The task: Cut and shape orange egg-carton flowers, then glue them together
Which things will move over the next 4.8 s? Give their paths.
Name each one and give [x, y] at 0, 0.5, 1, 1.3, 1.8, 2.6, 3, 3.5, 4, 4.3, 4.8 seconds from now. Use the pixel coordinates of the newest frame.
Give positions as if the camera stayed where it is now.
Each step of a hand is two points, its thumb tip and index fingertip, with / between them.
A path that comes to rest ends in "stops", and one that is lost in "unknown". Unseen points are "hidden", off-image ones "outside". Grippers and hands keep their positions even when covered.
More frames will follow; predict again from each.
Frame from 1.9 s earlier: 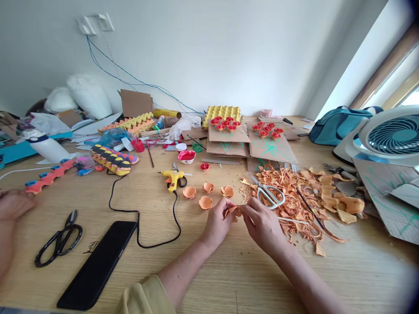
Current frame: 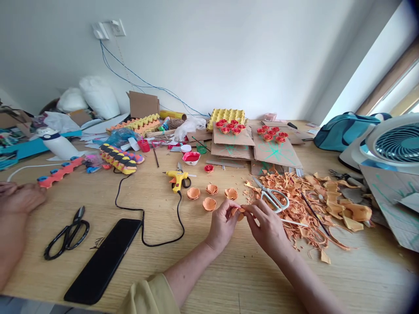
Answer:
left hand: [242, 210]/[240, 211] [240, 210]/[238, 212] [240, 212]/[237, 212] [238, 212]/[243, 208] [241, 212]/[240, 199] [240, 212]/[242, 208] [241, 209]/[239, 212] stops

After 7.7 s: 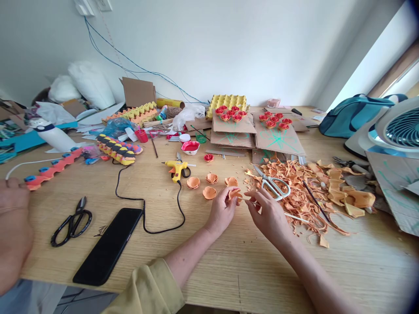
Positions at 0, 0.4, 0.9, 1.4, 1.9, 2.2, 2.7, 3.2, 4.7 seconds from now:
orange egg-carton flower cup: [235, 195] [238, 200] [237, 201] [237, 202] stops
left hand: [239, 196]/[240, 190] [243, 203]/[243, 193] [239, 201]/[242, 199] [241, 199]/[240, 201] [245, 196]/[238, 201] stops

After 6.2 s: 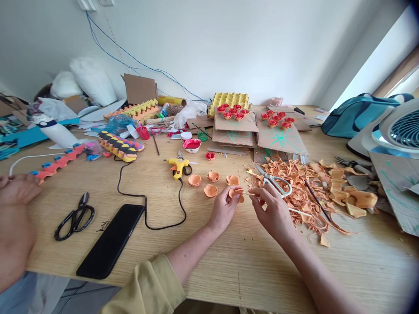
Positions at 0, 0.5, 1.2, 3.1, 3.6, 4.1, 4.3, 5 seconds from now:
orange egg-carton flower cup: [236, 194] [240, 198] [243, 198] [210, 189] stops
left hand: [242, 193]/[242, 189] [244, 202]/[246, 190] [245, 202]/[242, 191] unknown
right hand: [252, 197]/[248, 194] [251, 198]/[247, 198] [255, 196]/[251, 196] [248, 196]/[246, 201] stops

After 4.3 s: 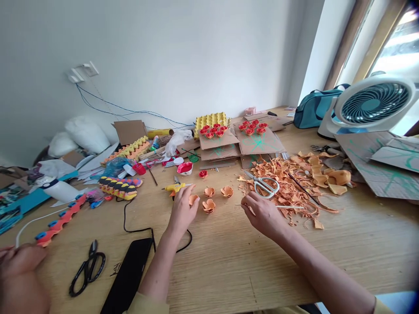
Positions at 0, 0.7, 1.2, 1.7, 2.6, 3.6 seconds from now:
orange egg-carton flower cup: [194, 200] [194, 198] [221, 203] [237, 213] [251, 233] [248, 234]
thin wooden stick: [240, 205] [240, 204] [243, 199] [245, 199] hidden [200, 193]
left hand: [197, 198]/[198, 187] [195, 200]/[197, 194] [225, 203]/[225, 195] [245, 219]/[240, 205] [253, 251]/[257, 224] [258, 250]/[256, 230]
right hand: [244, 203]/[244, 207] [245, 204]/[244, 208] [248, 200]/[246, 203] [249, 200]/[247, 203] [247, 230]/[249, 239] [202, 200]/[203, 196]

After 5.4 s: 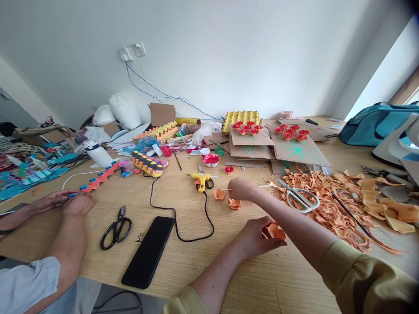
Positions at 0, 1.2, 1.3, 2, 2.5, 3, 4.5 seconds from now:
orange egg-carton flower cup: [276, 232] [268, 218] [268, 218] [265, 216] [265, 217] stops
left hand: [288, 247]/[282, 230] [278, 231]/[272, 212] [277, 230]/[271, 211] [272, 225]/[267, 209] [267, 225]/[271, 210] [268, 226]/[272, 209] [268, 213]/[271, 215]

